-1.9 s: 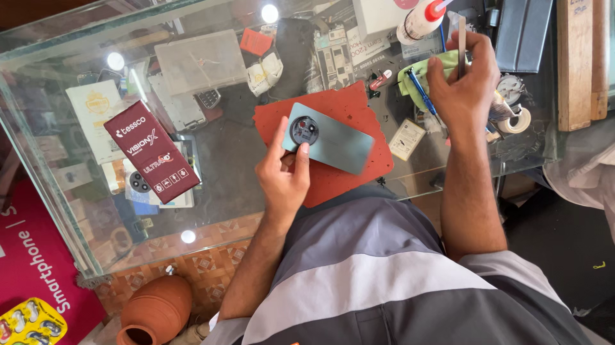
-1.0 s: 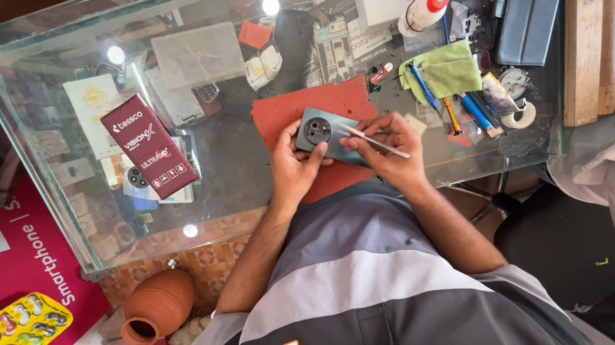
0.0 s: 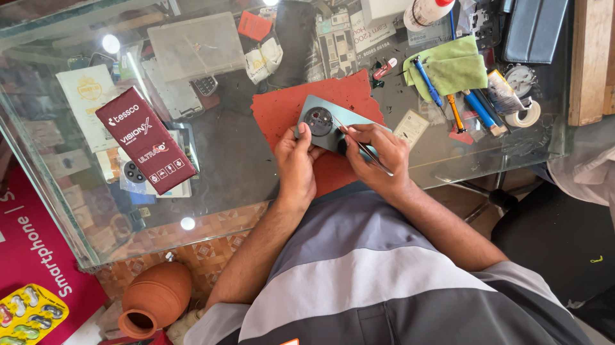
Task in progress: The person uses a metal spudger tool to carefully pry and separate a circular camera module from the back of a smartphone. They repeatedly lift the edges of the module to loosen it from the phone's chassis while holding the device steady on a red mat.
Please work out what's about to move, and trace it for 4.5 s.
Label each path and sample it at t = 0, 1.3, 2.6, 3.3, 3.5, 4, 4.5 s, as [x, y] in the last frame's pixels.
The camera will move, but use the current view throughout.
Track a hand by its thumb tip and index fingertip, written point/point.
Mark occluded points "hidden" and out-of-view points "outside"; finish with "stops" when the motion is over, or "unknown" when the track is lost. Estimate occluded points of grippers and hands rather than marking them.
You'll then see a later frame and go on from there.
teal phone back cover with round camera module: [339, 127] [333, 122] [333, 122] [334, 117] [334, 118] [340, 114] [339, 111]
metal tweezers: [366, 150] [359, 141] [355, 134] [355, 141] [350, 141] [339, 142] [346, 140]
left hand: [302, 123]/[317, 125] [299, 123]/[312, 126] [297, 122]/[309, 121] [310, 124]/[315, 117] stops
right hand: [348, 136]/[354, 134] [340, 132]/[346, 128] [335, 128]/[342, 124] [336, 126]/[344, 125] [332, 125]/[339, 124] [330, 129]/[328, 121] [328, 125]/[334, 120]

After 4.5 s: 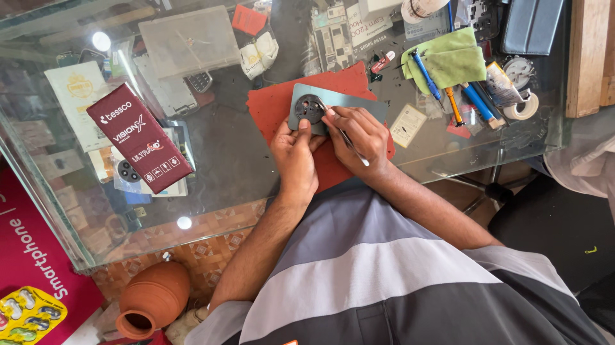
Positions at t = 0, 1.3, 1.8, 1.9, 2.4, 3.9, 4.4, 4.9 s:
teal phone back cover with round camera module: [336, 105] [330, 118] [340, 124] [338, 129] [322, 146] [326, 159] stops
metal tweezers: [344, 134] [351, 108] [408, 74] [411, 74] [384, 133] [377, 159] [367, 160] [365, 159]
left hand: [304, 119]/[309, 108] [313, 123]/[313, 108] [306, 122]/[307, 109] [306, 122]/[309, 112] [298, 118]/[304, 117] [300, 125]/[308, 131] stops
right hand: [326, 119]/[332, 114] [334, 106]/[337, 99] [402, 68]/[400, 56] [408, 68]/[402, 52] [368, 127]/[368, 119] [353, 152]/[363, 154] [346, 149]/[355, 150] [344, 148]/[354, 149]

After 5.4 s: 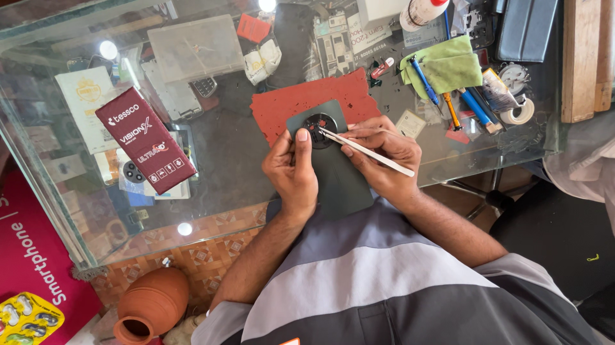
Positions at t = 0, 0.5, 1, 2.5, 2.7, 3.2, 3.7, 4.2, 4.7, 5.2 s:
teal phone back cover with round camera module: [332, 161] [331, 149] [330, 140] [320, 142] stops
metal tweezers: [367, 151] [404, 135] [392, 144] [405, 93] [405, 95] [404, 103] [384, 167] [399, 131] [411, 97] [441, 90]
left hand: [303, 131]/[310, 144] [307, 127]/[313, 128] [312, 129]/[311, 116] [295, 122]/[302, 134] [297, 122]/[301, 138] [298, 121]/[302, 138] [299, 121]/[306, 126] [298, 121]/[305, 127] [301, 123]/[300, 112] [300, 121]/[300, 112]
right hand: [345, 148]/[352, 148] [383, 124]/[382, 124] [385, 123]/[381, 84] [394, 93]/[407, 89] [391, 95]/[409, 92] [386, 112]/[403, 85] [388, 171]/[388, 157] [398, 122]/[402, 117] [414, 84]/[408, 76] [434, 100]/[411, 95]

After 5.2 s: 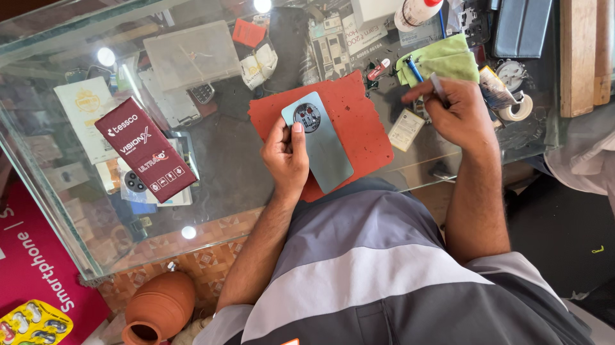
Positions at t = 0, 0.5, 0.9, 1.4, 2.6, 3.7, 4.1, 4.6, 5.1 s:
teal phone back cover with round camera module: [319, 142] [318, 142] [319, 141] [319, 141] [318, 133] [326, 136] [325, 139] [343, 154] [344, 167]
metal tweezers: [438, 89] [375, 152] [414, 92] [421, 100] [463, 28] [465, 63] [398, 108] [386, 136] [390, 147]
left hand: [298, 124]/[298, 114] [296, 123]/[298, 117] [297, 125]/[298, 115] [298, 123]/[299, 115] [392, 167]/[385, 143] [337, 135]/[290, 90] [329, 133]/[295, 101] [309, 127]/[314, 136] [303, 134]/[315, 145]
right hand: [431, 99]/[408, 95] [378, 160]/[376, 151] [413, 94]/[414, 77] [424, 117]/[409, 113] [452, 40]/[445, 44] [463, 75]/[434, 76] [382, 111]/[384, 98] [361, 134]/[369, 125] [365, 142]/[375, 140]

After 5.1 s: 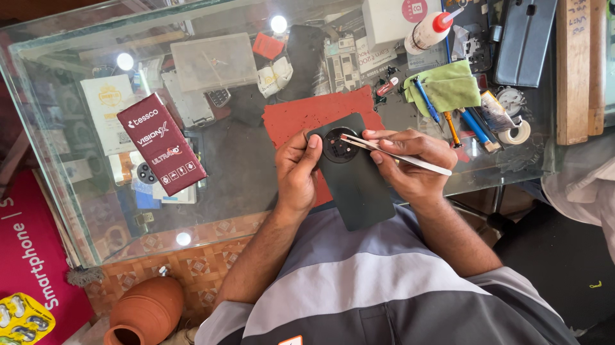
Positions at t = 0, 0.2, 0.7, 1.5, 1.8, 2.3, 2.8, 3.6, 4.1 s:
teal phone back cover with round camera module: [352, 171] [347, 170] [356, 164] [360, 131] [354, 137] [350, 135] [354, 132] [357, 129] [359, 137]
metal tweezers: [396, 155] [391, 155] [392, 148] [395, 138] [385, 136] [370, 153] [361, 152] [360, 149] [370, 155]
left hand: [314, 138]/[324, 149] [313, 138]/[323, 148] [322, 141]/[328, 146] [323, 132]/[327, 123] [324, 133]/[324, 117] [322, 134]/[324, 122] [321, 133]/[323, 118] [317, 124]/[331, 126] [322, 113]/[330, 125]
right hand: [373, 149]/[382, 147] [368, 152]/[378, 146] [370, 148]/[377, 138] [376, 131]/[385, 127] [368, 127]/[375, 127] [355, 139]/[364, 142] [350, 139]/[357, 140] [347, 134]/[354, 133] [357, 147]/[360, 140]

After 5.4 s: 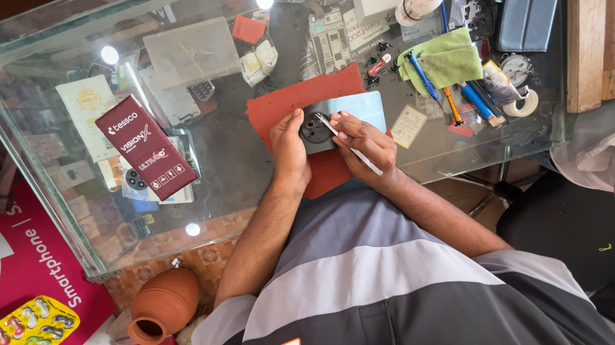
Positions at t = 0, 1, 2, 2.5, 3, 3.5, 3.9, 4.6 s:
metal tweezers: [349, 144] [356, 140] [353, 140] [348, 142] [351, 129] [364, 118] [359, 123] [350, 132]
left hand: [297, 111]/[310, 108] [296, 109]/[307, 128] [293, 110]/[308, 128] [291, 110]/[308, 119] stops
right hand: [336, 135]/[346, 138] [338, 127]/[350, 131] [335, 127]/[348, 132] [328, 127]/[341, 133] [329, 123]/[341, 122] [351, 120]/[351, 113] [348, 126]/[349, 121] [333, 128]/[340, 123]

